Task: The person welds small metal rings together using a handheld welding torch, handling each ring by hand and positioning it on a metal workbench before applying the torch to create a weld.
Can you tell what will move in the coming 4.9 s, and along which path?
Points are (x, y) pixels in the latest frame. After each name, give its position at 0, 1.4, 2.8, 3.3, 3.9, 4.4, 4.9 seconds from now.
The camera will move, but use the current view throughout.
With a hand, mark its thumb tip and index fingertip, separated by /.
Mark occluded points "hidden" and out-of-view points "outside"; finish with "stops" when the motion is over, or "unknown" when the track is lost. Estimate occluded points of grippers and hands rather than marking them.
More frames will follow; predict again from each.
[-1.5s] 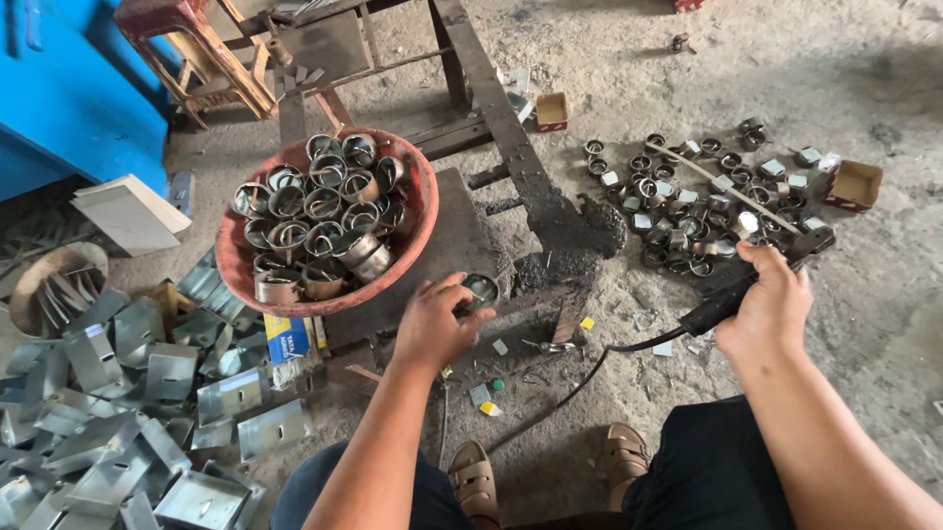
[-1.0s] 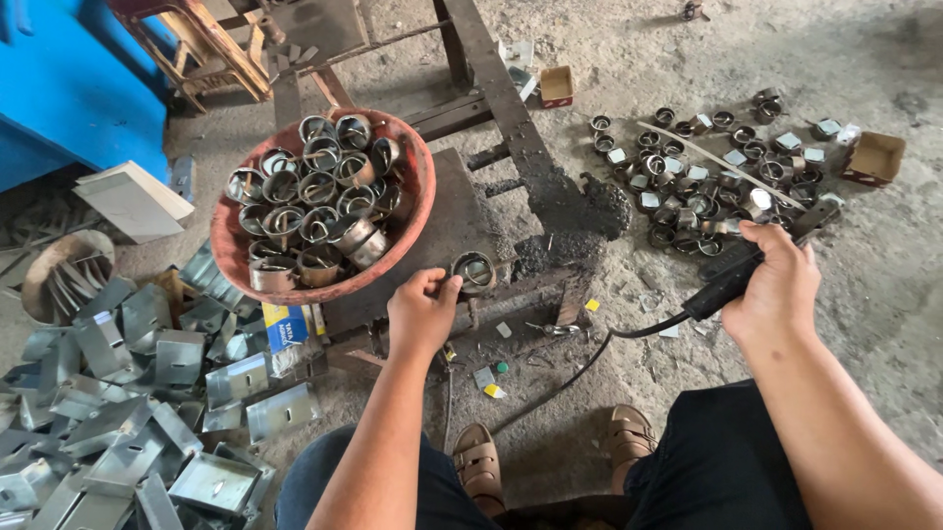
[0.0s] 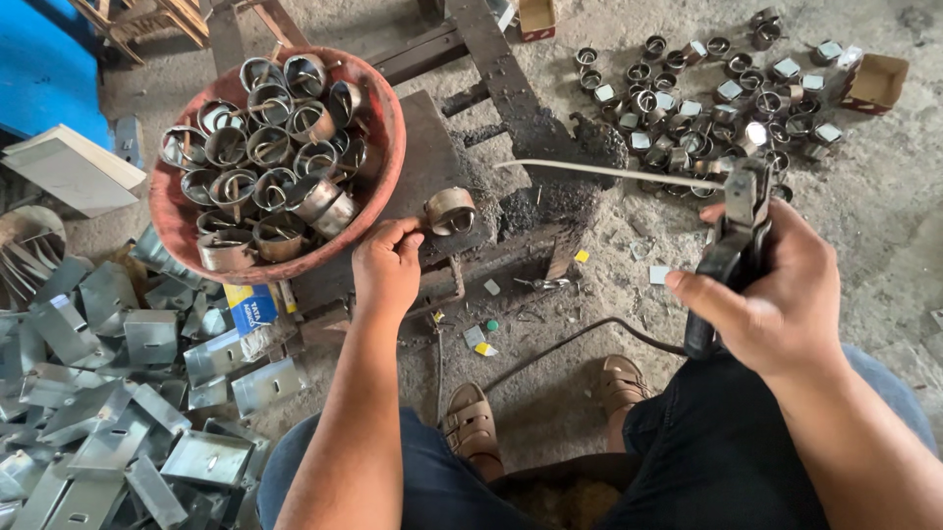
black welding torch with electrode rod: (732, 250) (711, 296) (719, 276) (715, 278) (755, 231) (750, 221) (756, 218)
small metal ring with pin: (449, 211) (449, 215) (450, 215) (448, 214) (448, 209) (452, 236) (578, 94)
left hand: (418, 235)/(418, 222) (421, 240)/(420, 228) (421, 240)/(420, 229) (423, 240)/(422, 228) (418, 239)/(412, 228) (427, 245)/(418, 252) (491, 160)/(471, 140)
right hand: (683, 272)/(719, 222) (661, 327)/(691, 260) (665, 306)/(697, 257) (670, 310)/(693, 263) (703, 239)/(727, 216) (769, 165)/(772, 172) (767, 163)/(763, 164)

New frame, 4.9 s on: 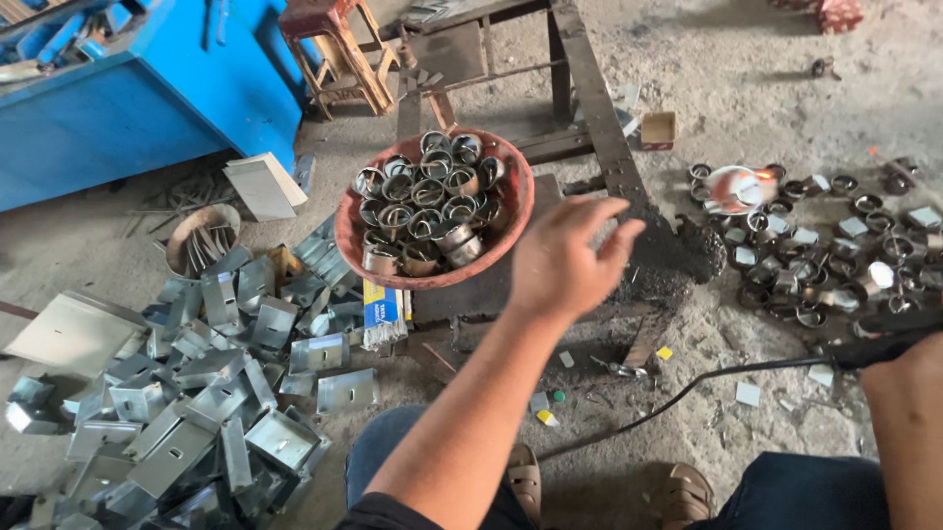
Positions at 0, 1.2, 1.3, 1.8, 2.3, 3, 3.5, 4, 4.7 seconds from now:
black welding torch with electrode rod: (891, 344) (897, 333) (893, 336) (886, 333) (886, 329) (837, 364) (831, 382) stops
small metal ring with pin: (454, 240) (457, 242) (457, 242) (486, 244) (568, 261) stops
left hand: (641, 228)/(625, 208) (441, 233)/(437, 231) (442, 231)/(436, 229) (464, 244)/(458, 243) (546, 274)/(540, 266) stops
right hand: (911, 291)/(906, 291) (915, 291)/(940, 301) (913, 292)/(938, 302) (909, 289)/(934, 296) (850, 322)/(880, 302) (777, 374)/(819, 336) (769, 399)/(810, 357) (768, 403)/(807, 357) (769, 403)/(807, 368)

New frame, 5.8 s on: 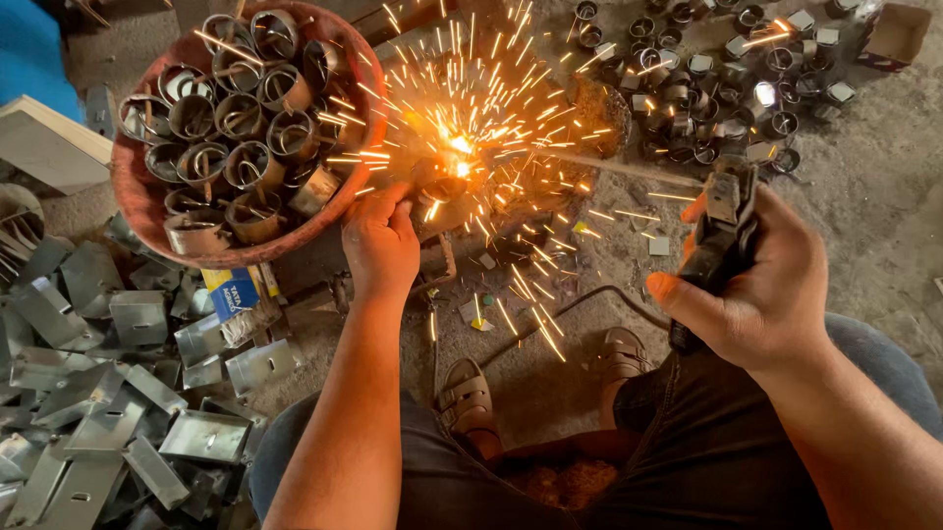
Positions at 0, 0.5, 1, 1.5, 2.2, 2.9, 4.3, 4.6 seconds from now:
black welding torch with electrode rod: (715, 247) (695, 261) (694, 261) (776, 206) (775, 168) (749, 194) (721, 183) (694, 227)
small metal ring with pin: (443, 175) (442, 180) (440, 185) (445, 183) (445, 293) hidden hidden hidden
small metal ring with pin: (237, 69) (237, 69) (237, 69) (237, 69) (237, 69) (241, 94) (448, 186) (439, 189)
left hand: (403, 202)/(407, 185) (404, 206)/(405, 186) (404, 207)/(416, 189) (410, 204)/(403, 193) (449, 245)/(452, 243) (252, 94)/(238, 98) (428, 209)/(429, 217) (417, 210)/(409, 194)
right hand: (662, 276)/(693, 226) (647, 291)/(677, 235) (646, 293)/(672, 240) (815, 146)/(799, 149) (819, 123)/(792, 137) (798, 141)/(765, 150) (687, 173)/(720, 150) (639, 238)/(686, 199)

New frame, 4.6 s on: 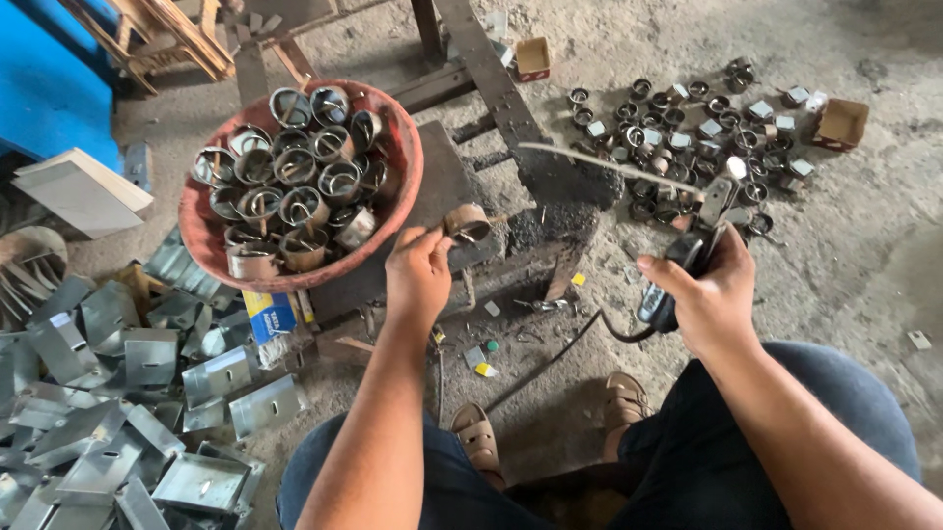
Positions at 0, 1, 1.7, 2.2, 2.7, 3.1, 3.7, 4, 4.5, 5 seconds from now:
black welding torch with electrode rod: (688, 253) (683, 326) (678, 323) (679, 319) (684, 317) (677, 316) (676, 314) (712, 306) (705, 284) (717, 280)
small metal ring with pin: (467, 224) (468, 229) (459, 226) (464, 228) (467, 227) (466, 228) (468, 228) (467, 228) (464, 254) (637, 116)
left hand: (446, 242)/(440, 228) (437, 247)/(435, 231) (428, 249)/(437, 229) (436, 245)/(435, 226) (437, 245)/(436, 225) (438, 248)/(439, 232) (437, 251)/(440, 230) (439, 247)/(435, 229) (440, 260)/(436, 262) (536, 172)/(524, 144)
right hand: (644, 261)/(680, 231) (637, 343)/(670, 293) (637, 345)/(668, 298) (639, 347)/(668, 299) (637, 343)/(669, 295) (634, 342)/(666, 303) (636, 344)/(667, 311) (673, 313)/(691, 268) (729, 253)/(702, 262) (762, 262)/(719, 265)

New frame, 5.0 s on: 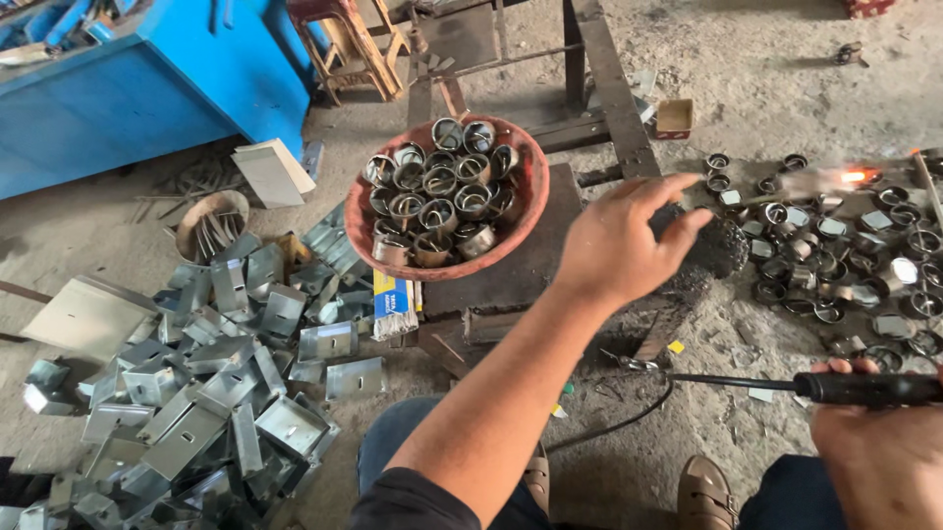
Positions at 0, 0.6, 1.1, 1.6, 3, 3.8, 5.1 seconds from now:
black welding torch with electrode rod: (877, 389) (865, 386) (870, 386) (868, 394) (810, 391) (801, 391) (802, 389)
small metal ring with pin: (407, 211) (396, 215) (395, 185) (559, 261) (588, 259) stops
left hand: (696, 214)/(688, 185) (415, 235)/(394, 221) (390, 211)/(386, 211) (545, 290)/(552, 293) (556, 269)/(558, 251) stops
right hand: outside/(883, 372) (924, 375)/(881, 380) (925, 363)/(877, 376) (907, 366)/(893, 374) (741, 417)/(852, 348) (737, 423)/(836, 350) (737, 419)/(838, 349)

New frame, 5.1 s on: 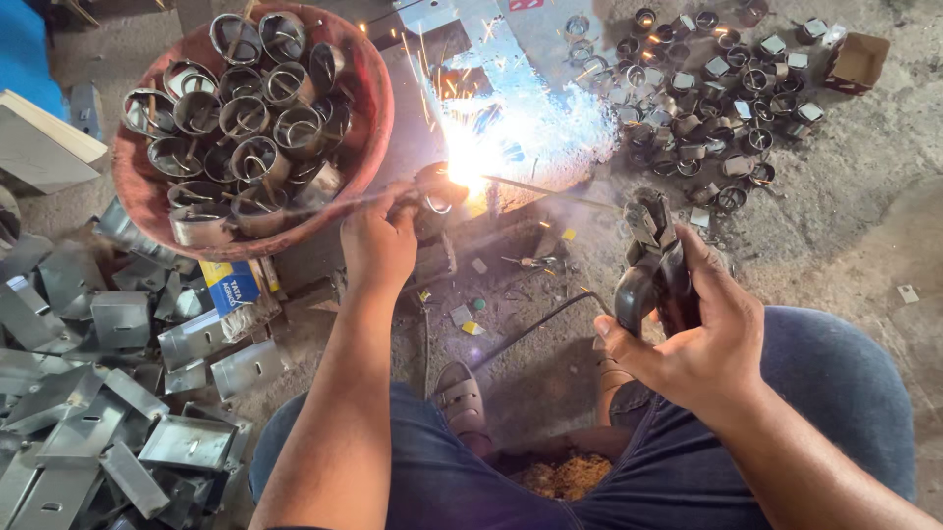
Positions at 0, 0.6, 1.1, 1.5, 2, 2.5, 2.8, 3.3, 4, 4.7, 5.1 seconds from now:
black welding torch with electrode rod: (656, 272) (664, 268) (717, 253) (736, 257) (721, 248) (729, 244) (720, 239) (687, 227) (658, 238) (648, 252) (649, 253)
small metal ring with pin: (439, 185) (440, 185) (442, 184) (433, 290) hidden hidden hidden hidden hidden hidden hidden
small metal ring with pin: (245, 118) (245, 118) (245, 118) (245, 118) (234, 119) (225, 120) (231, 112) (449, 188) (452, 170) stops
left hand: (409, 207)/(409, 190) (412, 207)/(409, 186) (413, 205)/(407, 206) (443, 235)/(431, 242) (296, 98)/(280, 110) (238, 135)/(219, 157) (210, 130)/(205, 139) (430, 207)/(414, 206) (418, 193)/(415, 182) stops
right hand: (606, 321)/(679, 222) (615, 303)/(666, 235) (743, 215)/(714, 215) (766, 222)/(743, 228) (757, 233)/(738, 229) (773, 209)/(750, 211) (756, 206)/(734, 208) (673, 219)/(687, 191) (604, 279)/(669, 187) (605, 297)/(669, 196) (605, 297)/(670, 195)

